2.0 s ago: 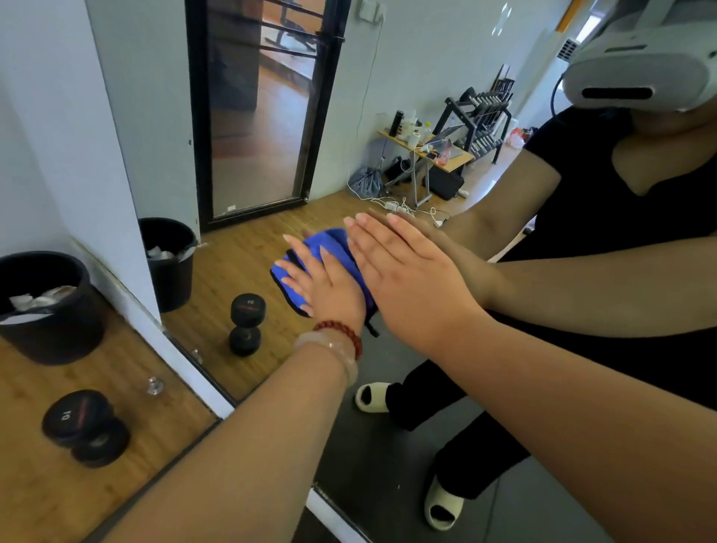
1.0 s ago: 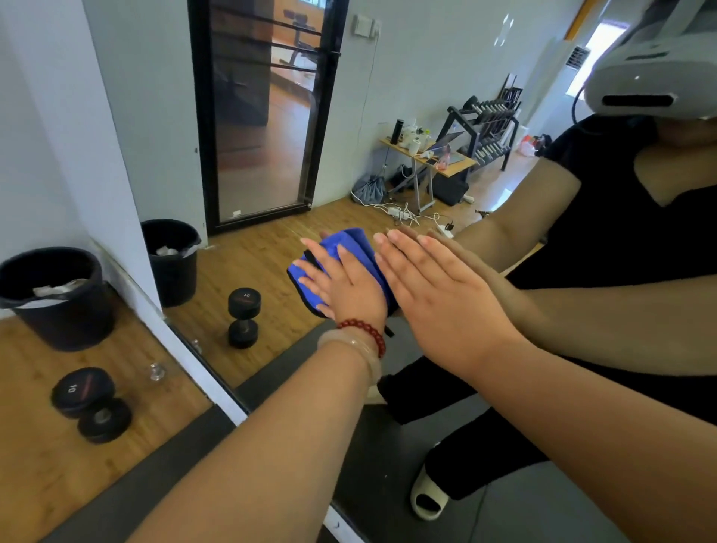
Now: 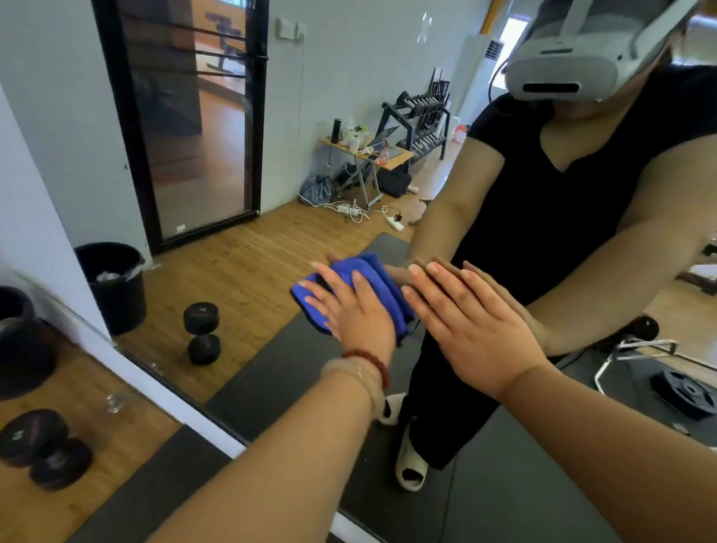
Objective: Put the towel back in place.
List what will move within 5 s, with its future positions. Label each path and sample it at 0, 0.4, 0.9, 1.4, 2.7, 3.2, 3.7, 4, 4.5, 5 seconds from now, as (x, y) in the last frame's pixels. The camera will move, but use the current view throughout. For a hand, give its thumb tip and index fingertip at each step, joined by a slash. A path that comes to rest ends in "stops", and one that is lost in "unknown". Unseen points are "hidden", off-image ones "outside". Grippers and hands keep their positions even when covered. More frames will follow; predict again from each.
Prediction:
blue towel with black trim: (353, 296) (379, 332) (397, 349) (475, 383) (645, 422) (643, 405) (646, 407) outside outside outside
left hand: (349, 270)/(315, 263) (393, 312)/(349, 298) (421, 327)/(371, 316) (500, 361)/(444, 346) (680, 411)/(633, 371) (679, 409)/(632, 376) (691, 415)/(649, 369) outside outside outside
right hand: (437, 322)/(413, 276) (433, 325)/(410, 276) (432, 323)/(415, 276) (553, 392)/(532, 337) outside outside outside outside outside outside

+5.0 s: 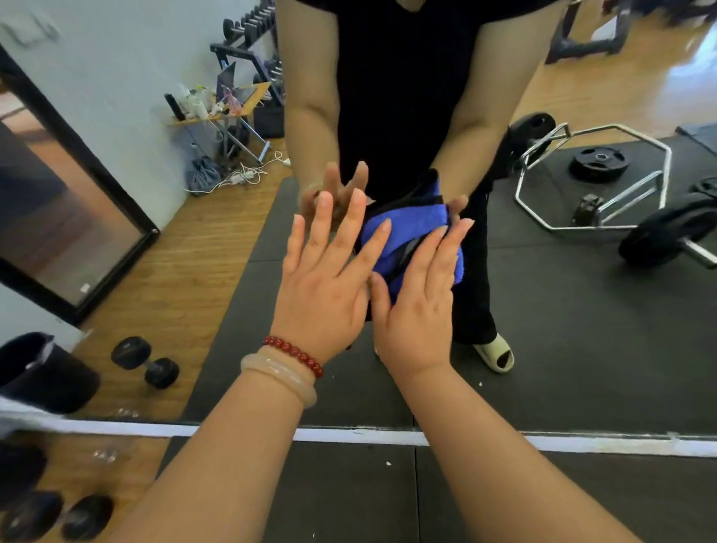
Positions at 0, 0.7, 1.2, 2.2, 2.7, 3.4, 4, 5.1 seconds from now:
blue towel with black trim: (412, 241) (501, 234) (523, 236) (599, 260) (655, 285) outside outside outside
left hand: (360, 262)/(378, 211) (387, 242)/(395, 182) (421, 246)/(393, 181) (493, 224)/(490, 151) (611, 239)/(642, 162) (707, 225)/outside outside outside
right hand: (382, 261)/(442, 226) (473, 253)/(532, 239) (475, 254)/(541, 235) (578, 259)/(628, 256) (654, 282)/(693, 287) outside outside outside

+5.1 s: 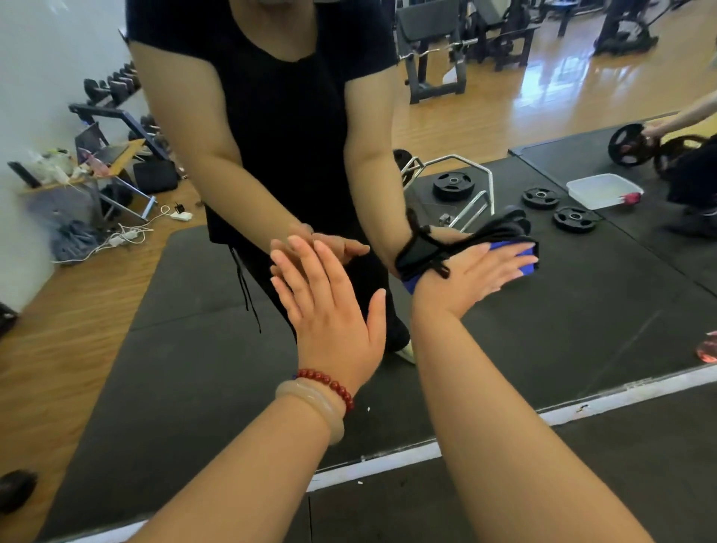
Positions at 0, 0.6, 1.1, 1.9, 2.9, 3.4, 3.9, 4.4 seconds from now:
blue towel with black trim: (470, 255) (581, 219) (619, 216) (624, 269) (673, 260) outside (625, 266) (531, 301)
left hand: (373, 284)/(317, 238) (506, 249)/(504, 189) (542, 247)/(517, 192) (547, 254)/(547, 195) (666, 256)/(658, 209) (661, 263)/(641, 220) (587, 314)/(554, 279) (514, 376)/(479, 346)
right hand: (490, 251)/(527, 250) (603, 209)/(640, 205) (647, 202)/(678, 203) (653, 267)/(663, 263) (667, 250)/(686, 251) (692, 235)/(716, 219) (619, 289)/(586, 278) (523, 337)/(494, 330)

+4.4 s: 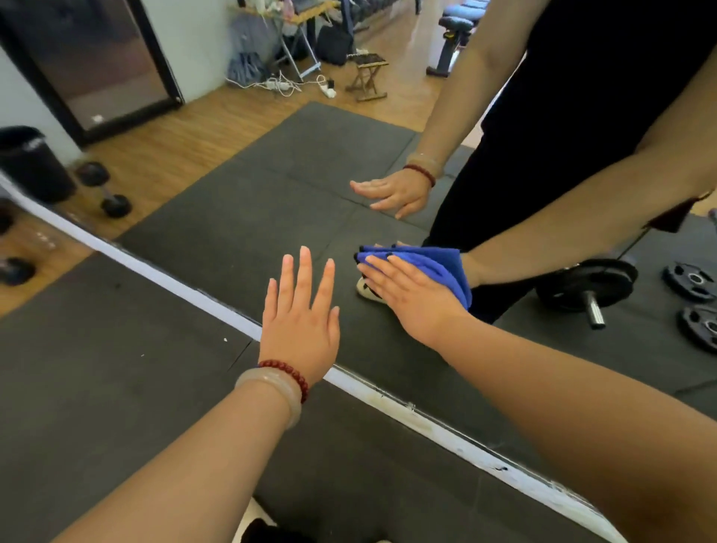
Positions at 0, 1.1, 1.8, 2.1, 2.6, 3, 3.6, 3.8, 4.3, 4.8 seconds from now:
blue towel with black trim: (420, 274) (302, 247) (258, 240) (222, 231) (242, 240) (245, 245) (224, 236) (213, 226) (204, 217) (143, 180)
left hand: (331, 307)/(323, 262) (310, 241)/(286, 228) (261, 237)/(239, 227) (235, 234)/(212, 219) (264, 257)/(260, 235) (266, 262)/(264, 240) (246, 243)/(228, 220) (236, 240)/(228, 216) (224, 236)/(220, 215) (169, 193)/(151, 164)
right hand: (388, 299)/(358, 268) (374, 276)/(349, 237) (309, 302)/(289, 268) (285, 278)/(274, 244) (278, 264)/(277, 241) (278, 267)/(275, 246) (274, 270)/(269, 247) (249, 265)/(240, 241) (241, 250)/(239, 231) (213, 222)/(201, 201)

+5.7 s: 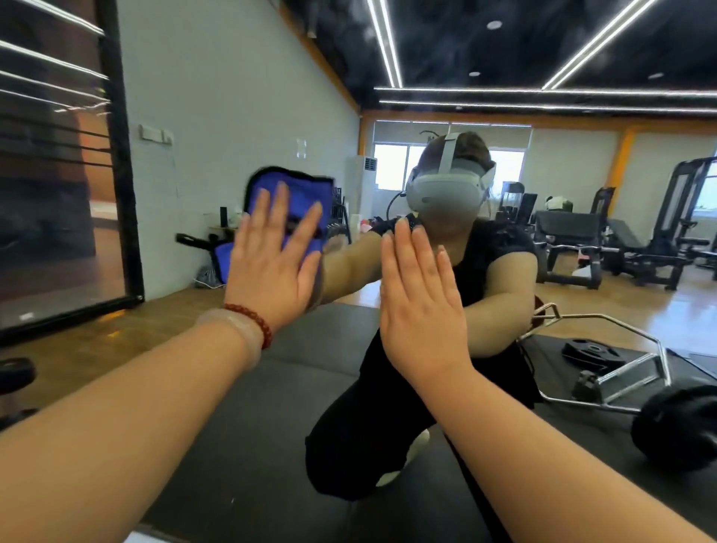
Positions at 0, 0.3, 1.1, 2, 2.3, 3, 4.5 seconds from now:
blue towel with black trim: (280, 224) (289, 239) (276, 261) (233, 334) (216, 440) (131, 401) (7, 332)
left hand: (315, 250)/(311, 198) (308, 275)/(326, 233) (312, 295)/(312, 248) (252, 325)/(224, 297) (225, 428)/(191, 426) (138, 387)/(108, 372) (16, 318)/outside
right hand: (394, 283)/(397, 231) (346, 274)/(367, 227) (344, 272)/(363, 224) (279, 342)/(264, 294) (261, 385)/(236, 337) (146, 367)/(123, 329) (68, 303)/(59, 275)

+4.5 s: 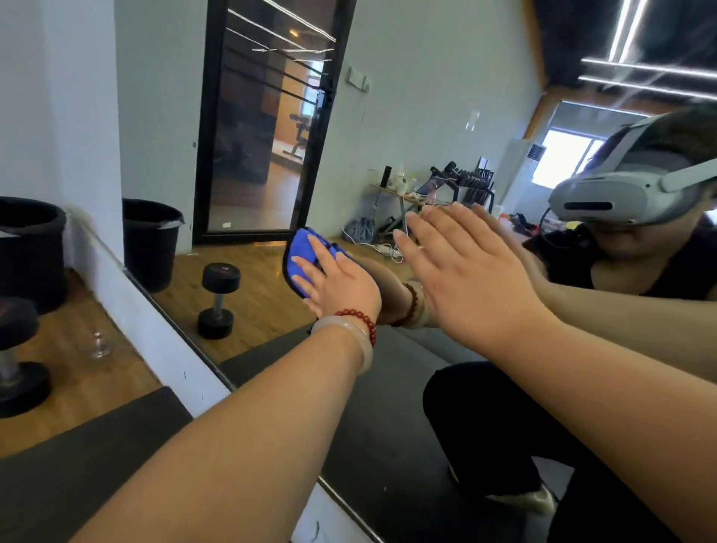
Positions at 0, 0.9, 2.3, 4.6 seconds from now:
blue towel with black trim: (319, 266) (297, 211) (214, 199) (150, 198)
left hand: (334, 255)/(308, 235) (309, 199)/(291, 173) (231, 204)/(199, 186) (167, 201)/(142, 186)
right hand: (430, 266)/(417, 224) (377, 218)/(369, 176) (213, 156)/(197, 115) (130, 138)/(123, 116)

